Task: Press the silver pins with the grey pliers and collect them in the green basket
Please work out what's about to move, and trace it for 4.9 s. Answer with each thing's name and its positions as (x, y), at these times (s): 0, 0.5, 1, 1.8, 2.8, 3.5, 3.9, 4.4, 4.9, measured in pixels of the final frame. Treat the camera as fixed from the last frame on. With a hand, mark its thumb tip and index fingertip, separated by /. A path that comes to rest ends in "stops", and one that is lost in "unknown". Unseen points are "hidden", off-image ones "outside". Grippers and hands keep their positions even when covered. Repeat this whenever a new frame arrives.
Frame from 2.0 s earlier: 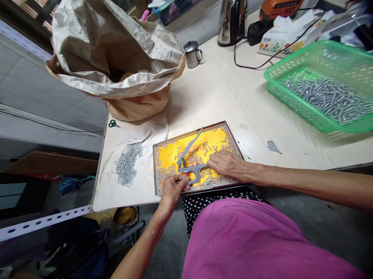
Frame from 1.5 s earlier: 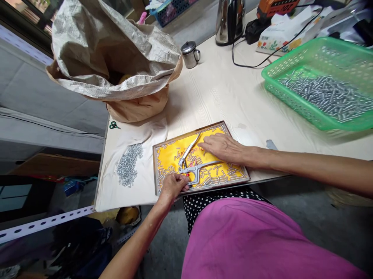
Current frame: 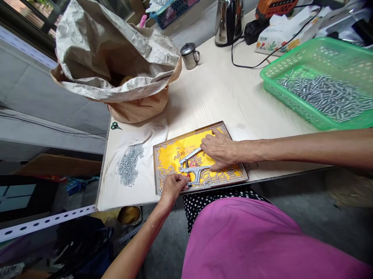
grey pliers: (195, 167) (199, 165) (199, 158) (195, 164) (197, 165) (188, 173) stops
silver pin: hidden hidden hidden hidden (138, 157) (162, 167) (163, 161) (165, 166) (162, 168)
left hand: (190, 178)/(188, 182) (199, 168)/(196, 148) (198, 161)/(199, 155) unknown
right hand: (210, 169)/(207, 151) (202, 166)/(199, 155) (201, 153)/(208, 153) (212, 165)/(215, 161) (209, 166)/(218, 164) (162, 167)/(161, 165) (160, 160)/(167, 162) (164, 166)/(171, 166) (167, 157)/(166, 155)

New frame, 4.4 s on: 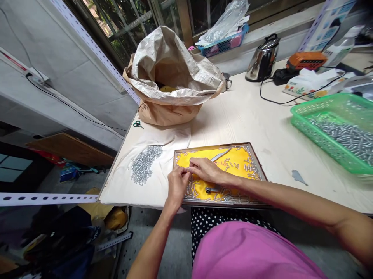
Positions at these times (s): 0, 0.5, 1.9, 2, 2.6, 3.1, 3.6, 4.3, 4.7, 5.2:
grey pliers: (216, 182) (216, 182) (217, 174) (217, 174) (217, 175) (217, 175) (217, 175) (225, 174) (227, 169) (227, 176)
silver pin: (188, 170) (186, 171) (208, 184) (208, 185) (207, 185) (208, 187) (208, 187) hidden hidden hidden
left hand: (189, 173)/(190, 174) (190, 170)/(189, 172) (212, 181)/(206, 186) (211, 181)/(206, 186) (210, 184)/(207, 187) (212, 186)/(208, 189) (210, 187)/(208, 191) (222, 180)/(222, 160) (222, 175)/(224, 168) (228, 175)/(218, 153)
right hand: (187, 169)/(194, 171) (190, 161)/(188, 159) (230, 179)/(227, 182) (230, 179)/(227, 182) (228, 177)/(227, 180) (225, 184)/(222, 171) (226, 178)/(221, 156) (226, 178)/(226, 165) (228, 167)/(230, 169) (235, 167)/(236, 168)

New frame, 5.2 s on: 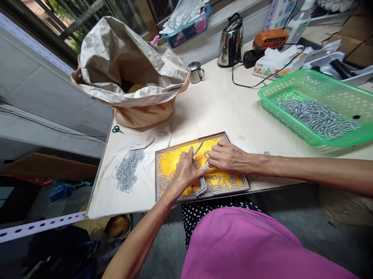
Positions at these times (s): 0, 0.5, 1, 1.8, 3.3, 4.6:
grey pliers: (201, 172) (199, 168) (205, 146) (201, 166) (201, 169) (202, 170)
silver pin: hidden hidden hidden (192, 174) (196, 180) (197, 183)
left hand: (206, 169)/(195, 149) (194, 145)/(196, 139) (211, 146)/(210, 153) (194, 172)/(192, 175) (198, 179)/(195, 187) (202, 181)/(195, 188)
right hand: (210, 160)/(212, 161) (212, 157)/(211, 155) (212, 130)/(202, 139) (213, 166)/(208, 162) (214, 167)/(211, 170) (215, 172)/(205, 151)

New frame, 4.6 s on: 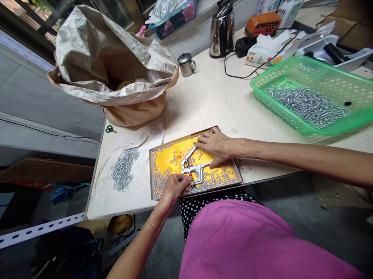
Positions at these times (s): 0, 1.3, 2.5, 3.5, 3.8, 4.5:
grey pliers: (196, 166) (200, 166) (199, 171) (189, 170) stops
left hand: (196, 177)/(190, 184) (205, 167)/(200, 148) (127, 181)/(132, 183) (186, 177)/(184, 181) (187, 177)/(185, 182) (186, 183)/(186, 188)
right hand: (209, 167)/(198, 146) (206, 165)/(199, 155) (215, 167)/(217, 168) (203, 164)/(205, 166) stops

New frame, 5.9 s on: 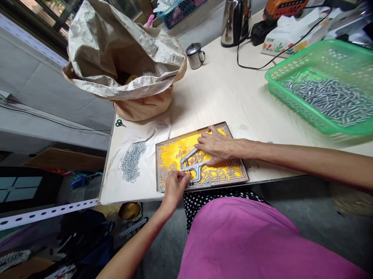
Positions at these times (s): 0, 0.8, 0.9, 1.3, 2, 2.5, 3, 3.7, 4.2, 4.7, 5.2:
grey pliers: (195, 164) (196, 161) (196, 163) (199, 161) (202, 167) (196, 169) (197, 161) (207, 154) (205, 155) stops
silver pin: hidden hidden hidden hidden hidden (150, 154) (170, 162) (177, 142) stops
left hand: (190, 174)/(188, 178) (200, 162)/(196, 154) (200, 160)/(195, 148) (197, 137)/(201, 144) (142, 156)/(144, 156) (149, 156)/(152, 156) (169, 161)/(172, 161) (176, 143)/(179, 144) (175, 143)/(178, 143) (174, 141)/(178, 145) (175, 146)/(177, 146)
right hand: (205, 164)/(202, 150) (205, 156)/(202, 154) (204, 158)/(198, 151) (216, 155)/(216, 157) (223, 168)/(220, 170) (213, 167)/(214, 169) (214, 157)/(216, 161) (226, 155)/(226, 158) (223, 155)/(224, 159) (222, 154)/(222, 157) (221, 154)/(221, 157)

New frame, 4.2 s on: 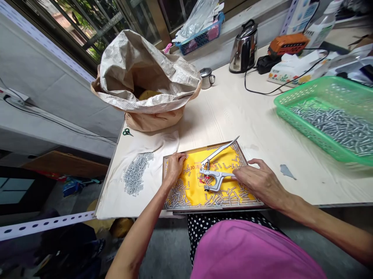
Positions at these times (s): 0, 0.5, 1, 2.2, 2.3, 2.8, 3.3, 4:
grey pliers: (217, 173) (216, 171) (216, 171) (208, 181) stops
silver pin: (185, 156) (185, 155) (185, 158) (200, 192) stops
left hand: (184, 156)/(187, 157) (184, 155)/(187, 160) (184, 160)/(186, 160) (203, 189)/(199, 194) (204, 190)/(200, 194) (202, 192)/(202, 195) (204, 193)/(203, 196) (204, 192)/(200, 194)
right hand: (238, 175)/(237, 179) (236, 173)/(235, 177) (235, 173)/(234, 177) (227, 182)/(224, 183) (227, 182)/(224, 184) (227, 181)/(225, 183) (223, 186)/(213, 160) (222, 181)/(218, 165)

